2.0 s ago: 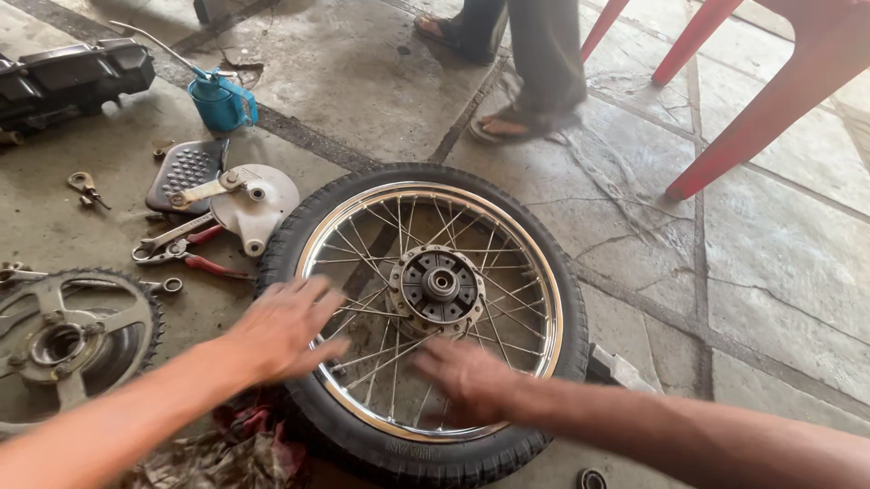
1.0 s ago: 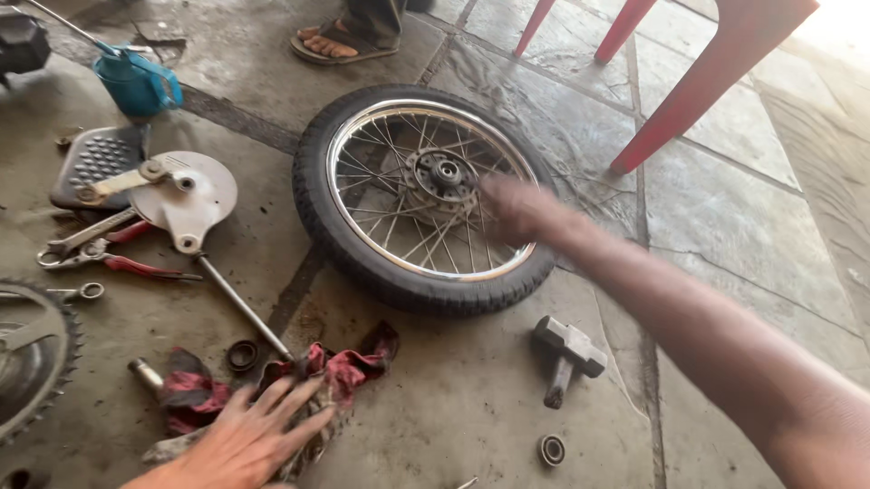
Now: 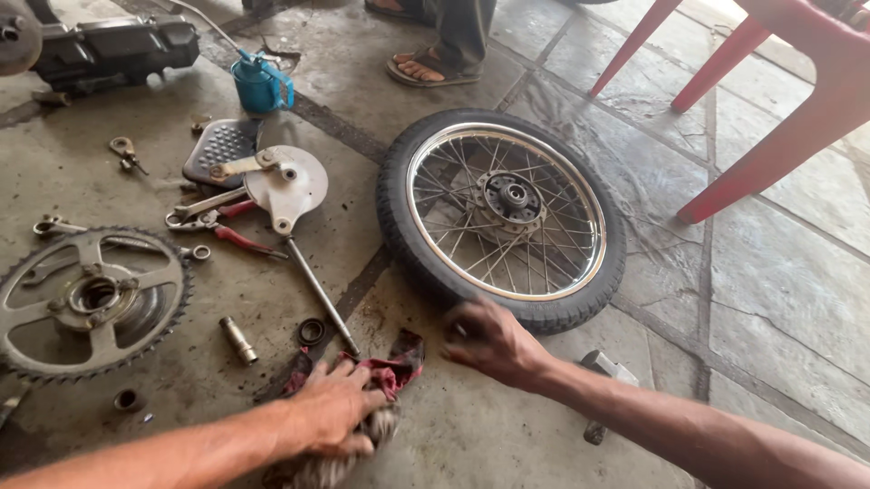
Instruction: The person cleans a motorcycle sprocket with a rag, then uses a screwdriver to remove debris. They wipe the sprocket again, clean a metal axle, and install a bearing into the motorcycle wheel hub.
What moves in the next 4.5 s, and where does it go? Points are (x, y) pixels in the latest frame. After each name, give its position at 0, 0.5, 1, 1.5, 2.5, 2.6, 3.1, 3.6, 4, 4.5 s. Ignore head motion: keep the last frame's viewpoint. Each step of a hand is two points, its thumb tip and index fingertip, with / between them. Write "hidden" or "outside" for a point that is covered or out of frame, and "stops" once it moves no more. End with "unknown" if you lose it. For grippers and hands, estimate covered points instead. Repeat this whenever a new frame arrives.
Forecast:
small round metal bearing: (459, 330) (432, 282) (437, 281) (415, 263) (442, 290) (444, 284) (443, 280) (443, 276) (440, 276) (455, 270)
left hand: (379, 428)/(384, 397) (429, 278)/(420, 262) (447, 279)/(414, 246) (417, 267)/(375, 224) (445, 296)/(410, 244) (448, 288)/(405, 240) (456, 264)/(422, 236) (442, 279)/(409, 227) (440, 283)/(400, 223) (434, 275)/(392, 234)
right hand: (451, 357)/(456, 333) (437, 311)/(460, 247) (446, 345)/(482, 217) (471, 345)/(483, 280) (461, 296)/(453, 293) (460, 291)/(452, 289) (459, 305)/(453, 262) (460, 279)/(452, 277) (458, 285)/(451, 285) (473, 274)/(465, 277)

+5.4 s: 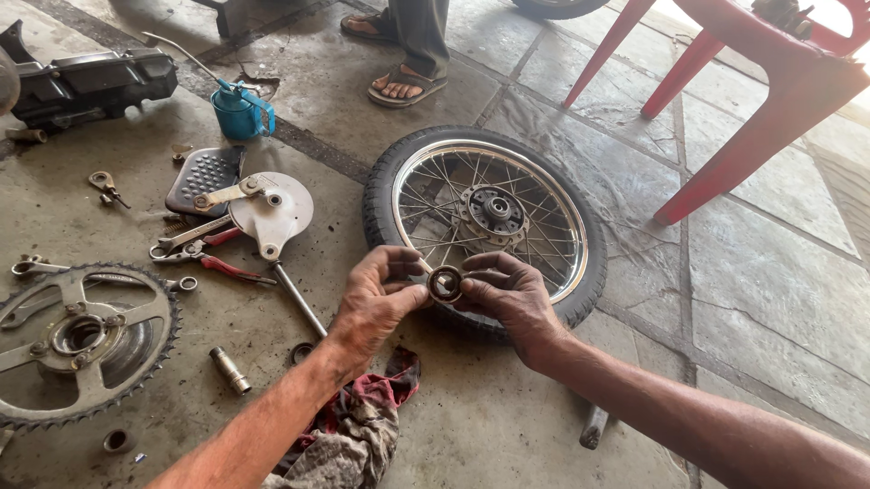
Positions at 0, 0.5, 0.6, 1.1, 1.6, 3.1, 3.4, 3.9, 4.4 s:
small round metal bearing: (444, 283) (443, 287) (443, 287) (435, 293) (429, 305) (434, 317) (434, 327) stops
left hand: (424, 291)/(422, 265) (426, 296)/(407, 242) (427, 297)/(406, 242) (438, 307)/(405, 247) (440, 310)/(399, 252) (434, 317)/(405, 281) (438, 327)/(411, 278) (436, 337)/(415, 284) (434, 338)/(413, 287)
right hand: (463, 282)/(460, 265) (461, 291)/(454, 274) (461, 293)/(454, 276) (454, 299)/(449, 286) (449, 312)/(443, 301) (431, 346)/(428, 299) (444, 321)/(434, 314) (444, 324)/(437, 323) (445, 325)/(437, 324)

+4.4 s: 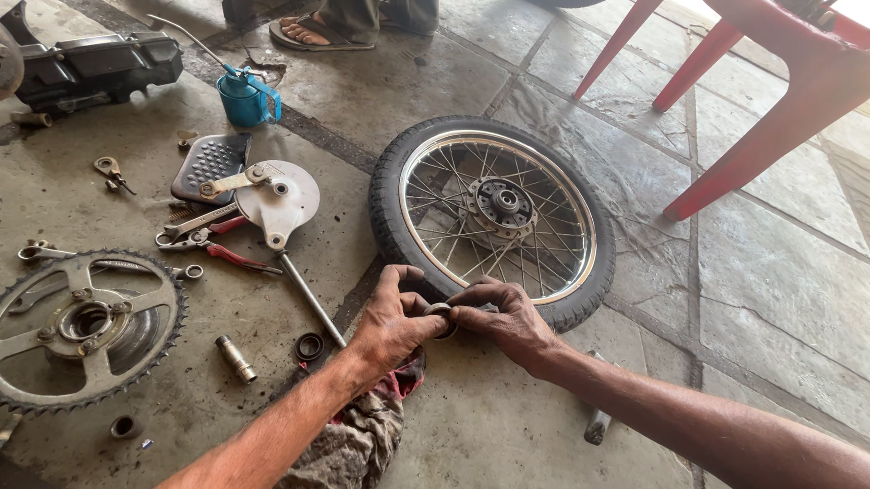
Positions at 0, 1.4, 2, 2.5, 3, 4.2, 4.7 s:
dirty red and grey rag: (360, 429) (387, 362) (428, 88) (398, 49) (384, 103) (285, 165) (276, 225)
small round metal bearing: (440, 319) (474, 350) stops
left hand: (442, 326)/(422, 275) (409, 344)/(411, 329) (412, 61)/(410, 69) outside/(409, 12) (377, 55)/(362, 69) (308, 134)/(293, 106) (297, 162)/(300, 136)
right hand: (454, 314)/(445, 312) (473, 320)/(471, 328) (416, 57)/(406, 71) outside/(418, 32) (395, 108)/(384, 86) (487, 213)/(477, 192) (450, 231)/(439, 214)

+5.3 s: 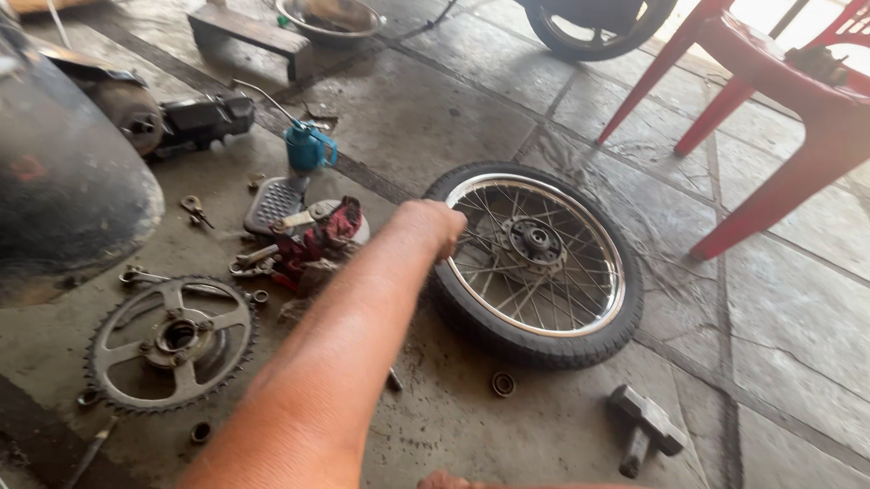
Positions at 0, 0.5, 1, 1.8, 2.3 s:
left hand: (435, 258)/(445, 240) (417, 241)/(424, 219) (424, 240)/(429, 218) (551, 142)/(530, 164) (536, 200)/(522, 210)
right hand: (393, 479)/(391, 469) (399, 432)/(414, 426) (486, 239)/(487, 220) (531, 163)/(496, 188) (506, 200)/(494, 210)

